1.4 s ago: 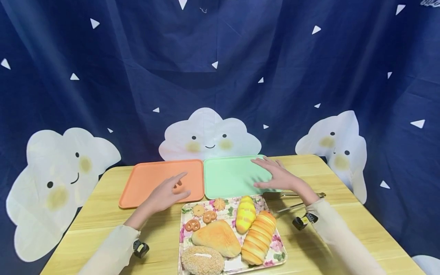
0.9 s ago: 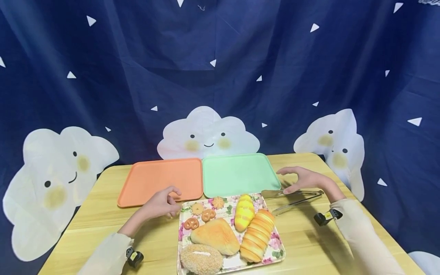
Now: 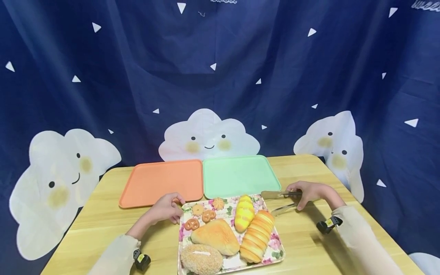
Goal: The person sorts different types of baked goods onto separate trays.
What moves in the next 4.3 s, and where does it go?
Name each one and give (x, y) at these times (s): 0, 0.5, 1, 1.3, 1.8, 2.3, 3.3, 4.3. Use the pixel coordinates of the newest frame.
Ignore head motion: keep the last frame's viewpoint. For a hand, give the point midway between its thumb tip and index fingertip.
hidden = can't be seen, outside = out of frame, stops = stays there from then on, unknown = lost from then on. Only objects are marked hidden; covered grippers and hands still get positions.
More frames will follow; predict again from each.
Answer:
metal tongs: (290, 199) (287, 192) (265, 178) (261, 180) (258, 183) (255, 182) (257, 178) (261, 150)
small yellow striped bread: (244, 213) (244, 213) (244, 213) (244, 213) (244, 213) (240, 212) (244, 212) (229, 154)
right hand: (292, 204) (289, 199) (267, 183) (263, 185) (260, 187) (257, 189) (261, 183) (266, 153)

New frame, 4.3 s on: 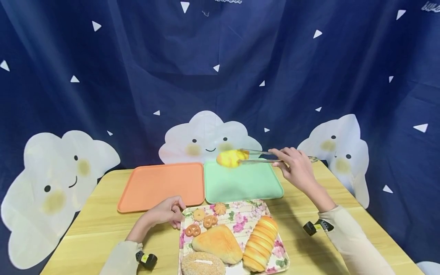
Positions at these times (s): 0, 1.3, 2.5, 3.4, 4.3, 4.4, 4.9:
metal tongs: (269, 157) (282, 161) (280, 165) (281, 166) (257, 166) (250, 171) (240, 203)
small yellow striped bread: (232, 158) (256, 157) (255, 166) stops
right hand: (270, 157) (282, 162) (280, 167) (280, 167) (260, 168) (255, 174) (245, 205)

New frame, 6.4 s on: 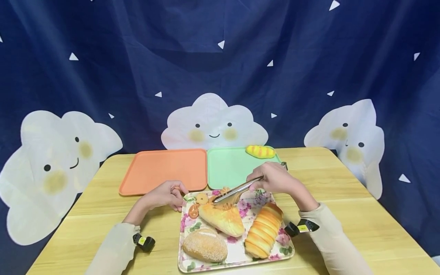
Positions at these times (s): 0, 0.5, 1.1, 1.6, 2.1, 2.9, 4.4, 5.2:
metal tongs: (246, 186) (251, 171) (258, 150) (259, 142) (257, 142) (245, 150) (253, 141) (227, 198)
triangular bread: (222, 217) (220, 195) (224, 156) (231, 151) (232, 154) (221, 162) stops
right hand: (247, 189) (252, 173) (259, 150) (258, 142) (255, 143) (244, 154) (257, 143) (233, 196)

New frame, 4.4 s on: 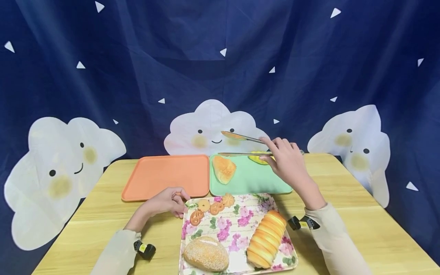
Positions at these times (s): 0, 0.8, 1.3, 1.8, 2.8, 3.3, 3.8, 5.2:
metal tongs: (254, 147) (228, 203) (228, 220) (228, 226) (244, 166) (262, 150) (267, 153) (265, 159)
oval sesame bread: (206, 254) (206, 254) (206, 254) (204, 257) (212, 167) (235, 146) (244, 150) (242, 158)
right hand: (259, 149) (234, 202) (233, 219) (230, 226) (246, 166) (265, 150) (268, 153) (265, 159)

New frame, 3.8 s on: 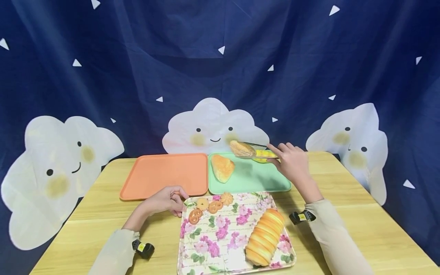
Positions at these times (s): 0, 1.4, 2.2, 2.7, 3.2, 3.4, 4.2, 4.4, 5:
metal tongs: (265, 152) (264, 158) (265, 152) (267, 152) (283, 176) (287, 193) (277, 204) (278, 204) (276, 201)
large ridged orange loaf: (265, 238) (265, 238) (265, 238) (265, 238) (265, 238) (265, 238) (258, 233) stops
right hand: (267, 152) (263, 158) (267, 153) (270, 154) (291, 175) (294, 190) (283, 199) (284, 199) (278, 199)

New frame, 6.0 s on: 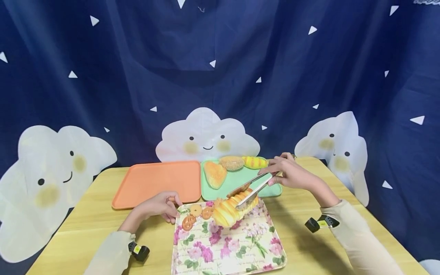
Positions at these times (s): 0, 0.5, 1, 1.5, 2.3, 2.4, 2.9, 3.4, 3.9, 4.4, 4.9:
metal tongs: (258, 184) (262, 165) (274, 159) (276, 161) (275, 164) stops
large ridged orange loaf: (235, 208) (233, 179) (245, 166) (251, 167) (251, 171) (251, 171) (249, 174) stops
right hand: (263, 181) (268, 165) (278, 157) (280, 159) (277, 163) stops

